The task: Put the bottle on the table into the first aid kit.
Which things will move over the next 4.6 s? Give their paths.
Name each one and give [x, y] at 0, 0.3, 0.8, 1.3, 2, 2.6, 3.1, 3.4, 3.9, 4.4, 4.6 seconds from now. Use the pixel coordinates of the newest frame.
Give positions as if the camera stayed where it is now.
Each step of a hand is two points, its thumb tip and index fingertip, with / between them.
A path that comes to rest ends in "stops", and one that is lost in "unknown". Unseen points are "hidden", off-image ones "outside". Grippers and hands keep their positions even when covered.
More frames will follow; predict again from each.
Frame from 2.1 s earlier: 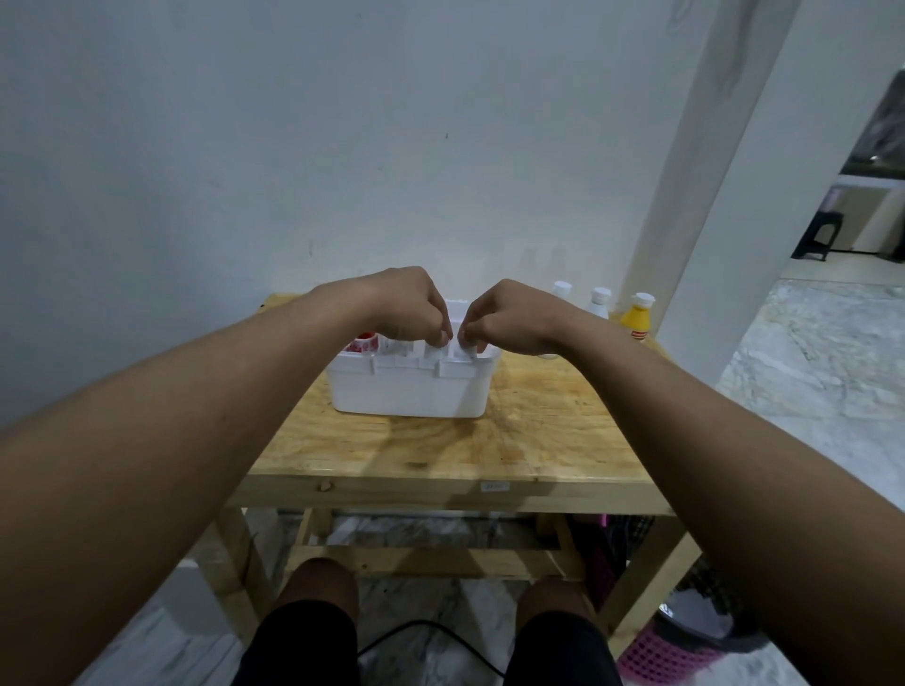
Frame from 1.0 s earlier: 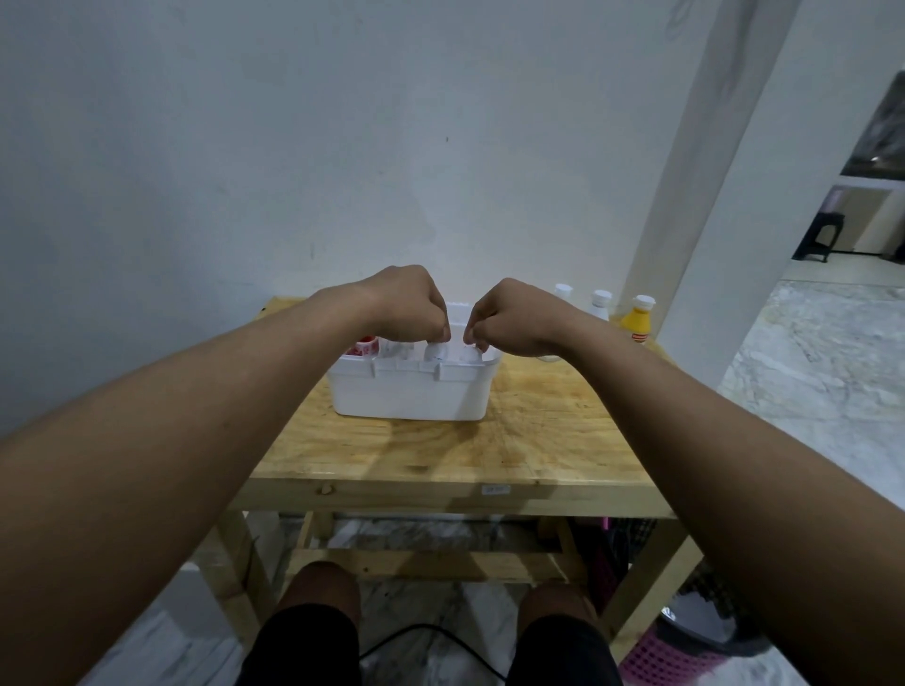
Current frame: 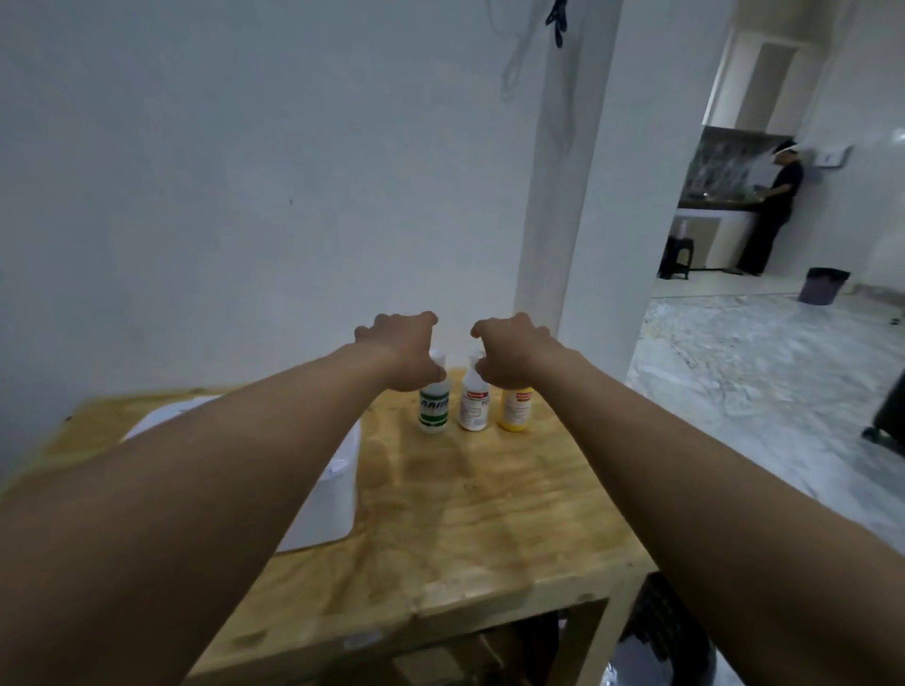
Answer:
white bottle with green label: [434, 400] [440, 396] [420, 370] [336, 338] [230, 397] [251, 435] [265, 438] [265, 446] [267, 433] stops
white bottle with red label: [475, 400] [479, 395] [471, 372] [417, 343] [277, 390] [301, 423] [311, 432] [314, 430] [324, 427] stops
left hand: [446, 367]/[434, 313] [446, 371]/[441, 346] [425, 335]/[423, 321] [373, 293]/[364, 272] [282, 338]/[272, 316] [286, 380]/[278, 363] [293, 384]/[280, 370] [291, 396]/[277, 377] [277, 387]/[273, 360] [259, 441]/[257, 430] [279, 468]/[257, 443]
right hand: [482, 357]/[481, 340] [478, 363]/[485, 353] [475, 343]/[476, 336] [442, 303]/[446, 297] [330, 331]/[338, 323] [325, 388]/[332, 370] [330, 403]/[337, 389] [329, 404]/[337, 389] [347, 375]/[337, 351] [484, 375]/[478, 343] [510, 376]/[509, 339]

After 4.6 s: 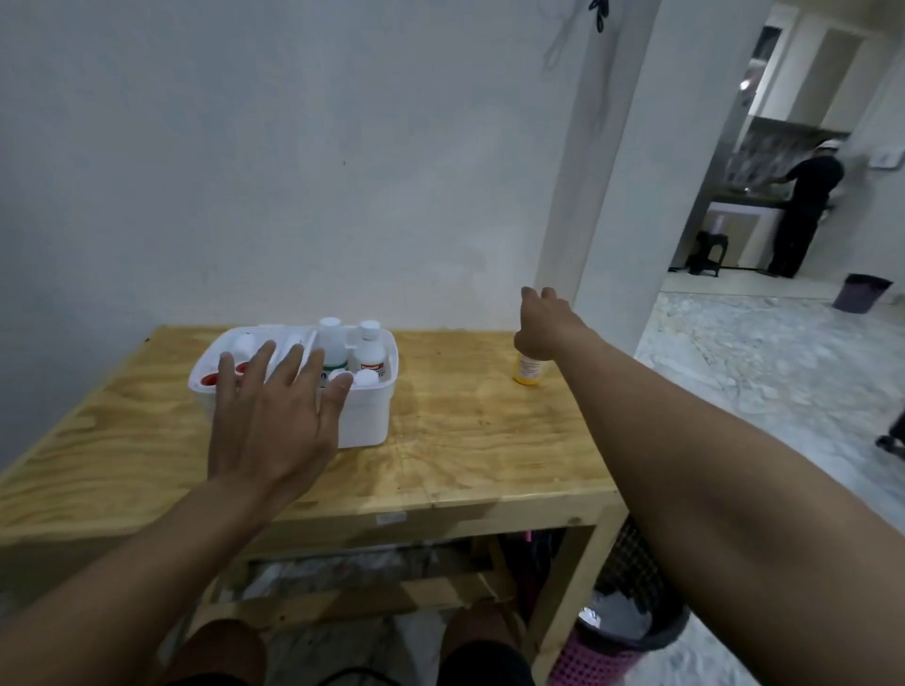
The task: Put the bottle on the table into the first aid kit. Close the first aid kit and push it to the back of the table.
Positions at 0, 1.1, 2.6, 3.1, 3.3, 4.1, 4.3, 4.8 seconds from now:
yellow bottle with white cap: [530, 366] [432, 288] [340, 369] stops
left hand: [337, 373]/[315, 360] [323, 399]/[303, 363] [325, 404]/[302, 367] [307, 337]/[297, 301] [290, 292]/[285, 279] [237, 325]/[243, 334] [239, 317]/[246, 324] [193, 262]/[231, 285]
right hand: [527, 332]/[529, 300] [443, 250]/[448, 237] [342, 346]/[353, 349] [362, 292]/[370, 309] [370, 284]/[389, 298] [396, 329]/[388, 335] [388, 308]/[385, 317] [404, 234]/[392, 274]

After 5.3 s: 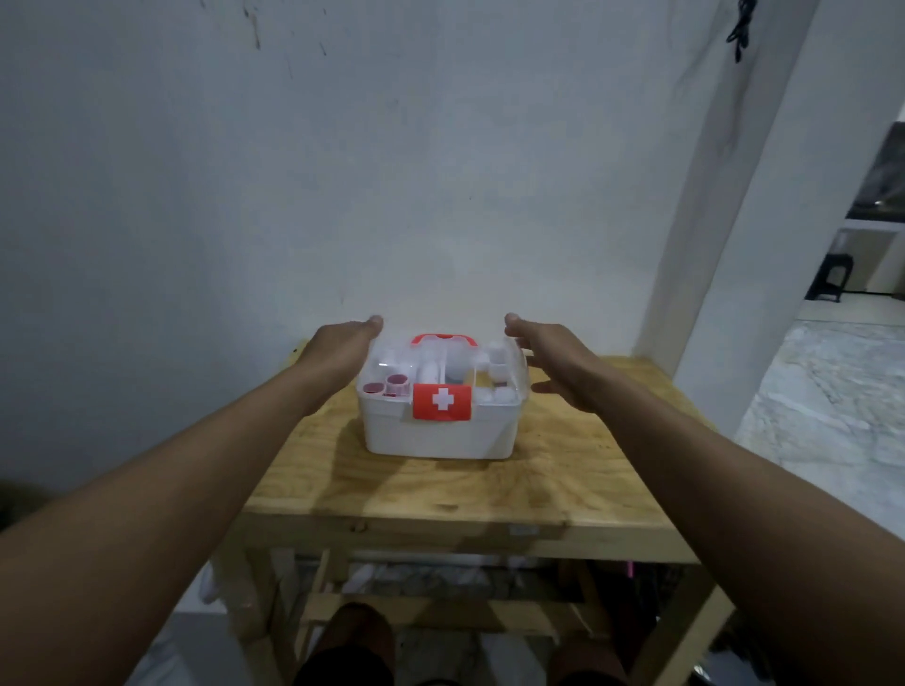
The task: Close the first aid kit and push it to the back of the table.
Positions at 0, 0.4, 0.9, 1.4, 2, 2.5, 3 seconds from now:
white first aid kit with clear lid and red latch: [441, 400] [444, 405] [444, 404] [441, 400] [485, 353] [501, 335] [502, 335]
left hand: [375, 311]/[379, 333] [444, 401]/[401, 336] [439, 413]/[399, 338] [419, 431]/[368, 341] [466, 379]/[422, 307] [487, 350]/[453, 304] [483, 358]/[442, 299]
right hand: [506, 319]/[503, 334] [480, 365]/[495, 335] [457, 415]/[495, 340] [471, 430]/[529, 346] [515, 385]/[547, 317] [527, 361]/[554, 306] [543, 362]/[585, 293]

